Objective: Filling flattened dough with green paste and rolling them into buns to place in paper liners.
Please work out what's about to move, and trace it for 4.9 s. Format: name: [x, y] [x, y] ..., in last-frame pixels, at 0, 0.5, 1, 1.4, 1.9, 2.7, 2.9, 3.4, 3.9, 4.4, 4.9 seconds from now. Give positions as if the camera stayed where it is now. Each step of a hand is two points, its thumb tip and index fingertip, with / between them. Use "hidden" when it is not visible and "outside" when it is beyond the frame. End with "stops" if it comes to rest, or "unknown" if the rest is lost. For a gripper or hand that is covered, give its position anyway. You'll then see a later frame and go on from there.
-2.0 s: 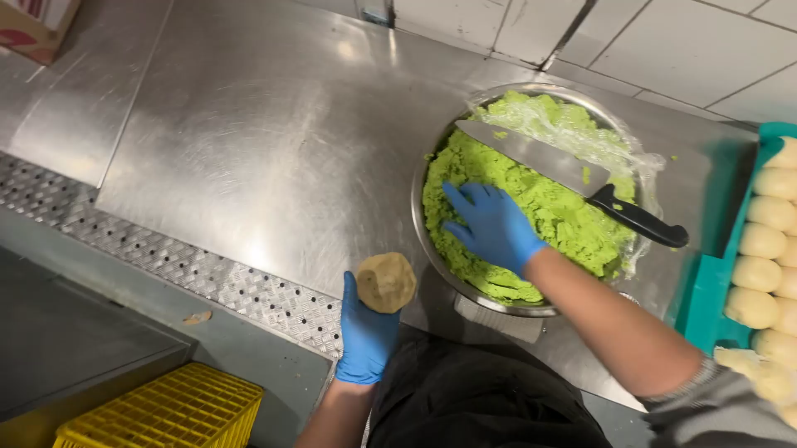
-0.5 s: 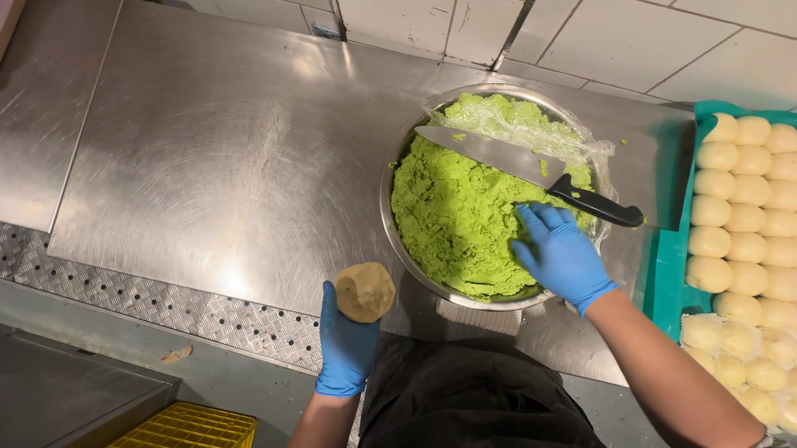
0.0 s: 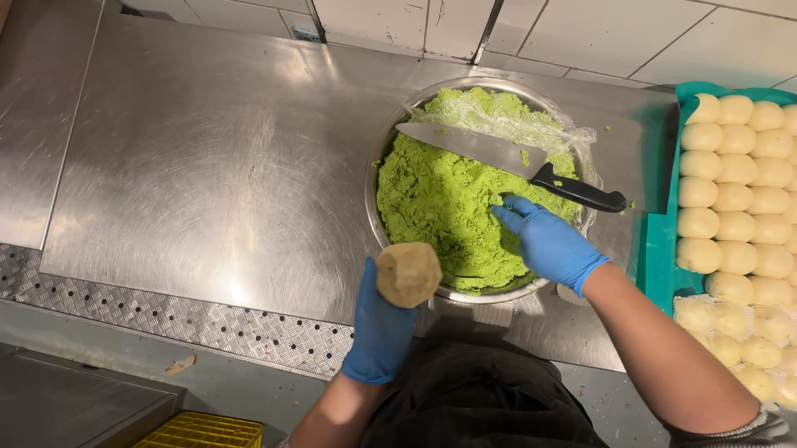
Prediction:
dough round for green-filled bun: [408, 274] [416, 277] [409, 276] [462, 247] [482, 248] [480, 267] [465, 261] [493, 285] [550, 299] [695, 367] [794, 430]
lump of green paste: hidden hidden hidden [533, 211] [488, 250] [480, 267] [465, 260] [492, 283] [551, 295] [696, 362] [795, 423]
left hand: [373, 266]/[403, 251] [377, 267]/[409, 254] [370, 268]/[399, 253] [427, 230]/[461, 221] [464, 232]/[492, 219] [463, 250]/[482, 234] [450, 251]/[466, 234] [492, 284]/[502, 258] [551, 298]/[557, 274] [729, 369]/[737, 355] outside
right hand: [517, 243]/[495, 205] [484, 243]/[473, 202] [505, 238]/[496, 213] [537, 227]/[533, 200] [499, 287]/[492, 246] [508, 271]/[497, 237] [522, 255]/[513, 223] [531, 294]/[528, 283] [600, 317]/[596, 299] [729, 368]/[728, 375] outside

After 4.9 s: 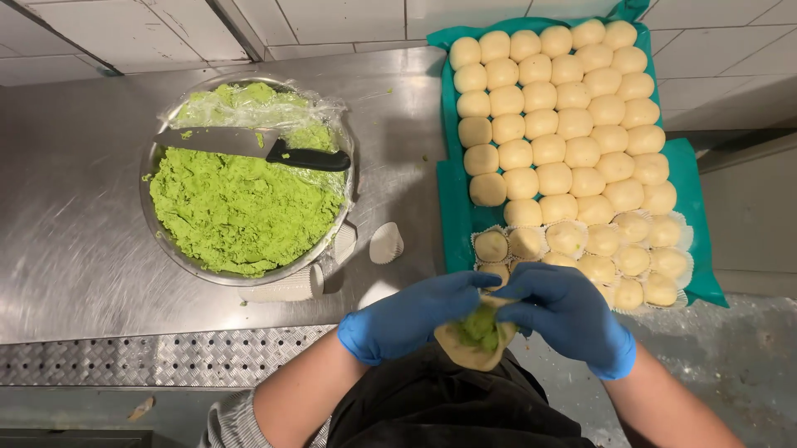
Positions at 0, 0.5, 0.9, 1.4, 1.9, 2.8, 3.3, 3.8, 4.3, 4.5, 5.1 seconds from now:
dough round for green-filled bun: [477, 333] [480, 307] [503, 329] [520, 281] [494, 267] [543, 242] [474, 295] [538, 332] [540, 320] [546, 342] [540, 338]
lump of green paste: [478, 327] [483, 309] [502, 327] [519, 279] [492, 264] [541, 239] [471, 294] [533, 340] [539, 311] stops
left hand: [475, 296]/[501, 284] [490, 303]/[500, 274] [497, 295]/[522, 289] [549, 338]/[504, 239] [460, 293]/[421, 246] [286, 292]/[205, 299] [483, 289]/[495, 243] [552, 327]/[575, 300] [549, 318]/[565, 276] [555, 337]/[575, 311] [540, 329]/[563, 309]
right hand: [500, 324]/[502, 312] [514, 306]/[534, 302] [526, 335]/[535, 317] [553, 284]/[559, 279] [526, 296]/[540, 289] [584, 269]/[589, 272] [525, 306]/[523, 289] [567, 337]/[565, 307] [558, 343]/[568, 325] [556, 359]/[552, 308] [549, 357]/[549, 328]

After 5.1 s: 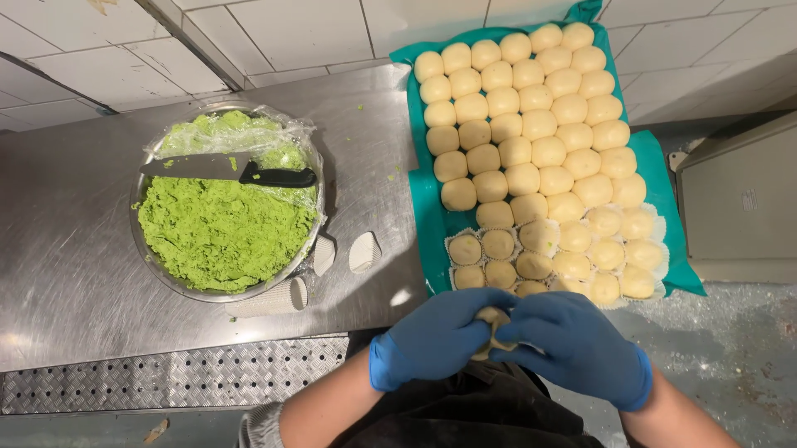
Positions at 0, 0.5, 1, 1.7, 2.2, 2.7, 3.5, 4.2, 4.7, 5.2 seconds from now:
dough round for green-filled bun: [492, 332] [493, 310] [492, 331] [482, 360] [483, 335] [481, 312] [450, 303] [483, 314] [483, 329] [464, 334]
left hand: [489, 323]/[515, 302] [492, 316]/[516, 281] [483, 323]/[509, 278] [454, 256]/[543, 271] [451, 264]/[524, 277] [501, 306]/[509, 292] [415, 257]/[447, 284] [398, 262]/[457, 219] [422, 266]/[483, 236] [422, 260]/[503, 252]
right hand: [503, 351]/[500, 322] [513, 329]/[525, 314] [509, 367]/[525, 345] [484, 387]/[499, 367] [482, 364]/[503, 337] [611, 338]/[537, 285] [647, 318]/[576, 285] [489, 318]/[489, 292] [502, 322]/[505, 320] [476, 323]/[484, 315]

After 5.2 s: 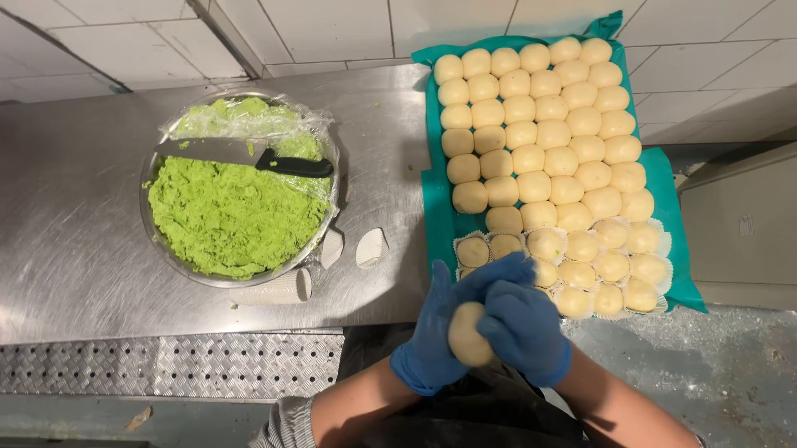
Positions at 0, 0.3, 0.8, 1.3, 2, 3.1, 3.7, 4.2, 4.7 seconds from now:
dough round for green-filled bun: [472, 333] [452, 312] [493, 322] [452, 351] [483, 346] hidden hidden hidden [419, 272]
small stack of white paper liners: [371, 248] [371, 248] [371, 248] [371, 248] [371, 248] [348, 273] [383, 268] [391, 269] [361, 228]
left hand: [436, 257]/[516, 254] [418, 264]/[455, 266] [414, 278]/[497, 257] [357, 273]/[463, 220] [419, 292]/[490, 239] [353, 279]/[325, 257] [383, 280]/[387, 253] [392, 268]/[394, 252] [400, 250]/[381, 223]
right hand: [484, 324]/[492, 317] [444, 338]/[446, 302] [462, 337]/[468, 292] [444, 371]/[452, 339] [457, 362]/[464, 316] [362, 268]/[357, 257] [410, 267]/[394, 258] [406, 252]/[405, 243] [423, 237]/[421, 229]

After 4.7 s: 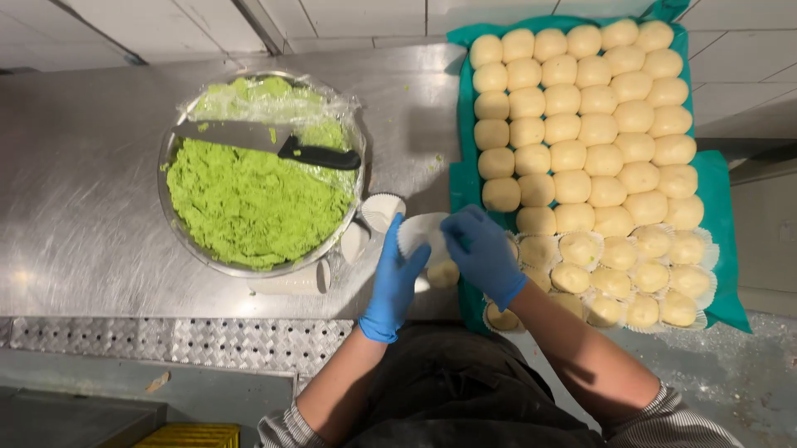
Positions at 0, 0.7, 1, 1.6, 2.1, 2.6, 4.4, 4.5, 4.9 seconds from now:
dough round for green-filled bun: [442, 273] [440, 285] [462, 263] [484, 259] [541, 219] [499, 231] hidden hidden [501, 222]
single white paper liner: [423, 235] [407, 286] [438, 267] [485, 262] [540, 221] [499, 231] hidden hidden [501, 223]
left hand: [422, 247]/[402, 216] [393, 261]/[395, 239] [427, 257]/[452, 242] [475, 252]/[485, 238] [527, 282]/[513, 243] [516, 289]/[508, 260] [461, 265]/[456, 237] [468, 262]/[463, 233] [474, 274]/[478, 247]
right hand: [448, 236]/[447, 227] [444, 292]/[439, 263] [464, 270]/[467, 242] [503, 272]/[508, 224] [546, 218]/[556, 202] [499, 246]/[499, 234] unknown

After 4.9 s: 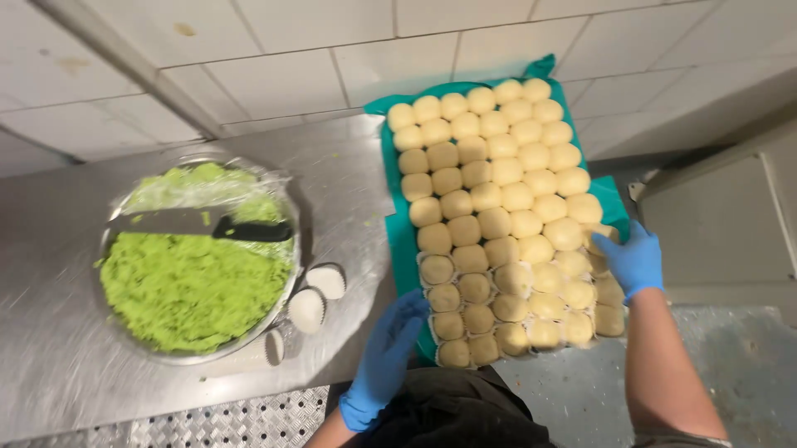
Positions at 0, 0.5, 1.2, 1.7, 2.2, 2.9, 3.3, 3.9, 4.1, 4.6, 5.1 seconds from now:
plain pale dough ball: [601, 238] [649, 243] [498, 311] [475, 312] [462, 327] [457, 349] [452, 353] [455, 343] [456, 353] [439, 357] [252, 361]
left hand: [417, 324]/[419, 296] [444, 320]/[443, 288] [483, 312]/[477, 280] [451, 319]/[449, 303] [447, 337]/[434, 299] [430, 354]/[429, 336] [433, 350]/[426, 339] [442, 363]/[429, 336] [437, 367]/[421, 354] [420, 365]/[412, 336] [252, 360]/[272, 331]
right hand: [590, 239]/[614, 226] [638, 244]/[662, 246] [521, 300]/[515, 281] [486, 317]/[485, 284] [470, 329]/[468, 307] [451, 370]/[446, 330] [454, 355]/[449, 319] [468, 340]/[461, 324] [457, 372]/[453, 329] [468, 336]/[463, 319] [319, 278]/[311, 245]

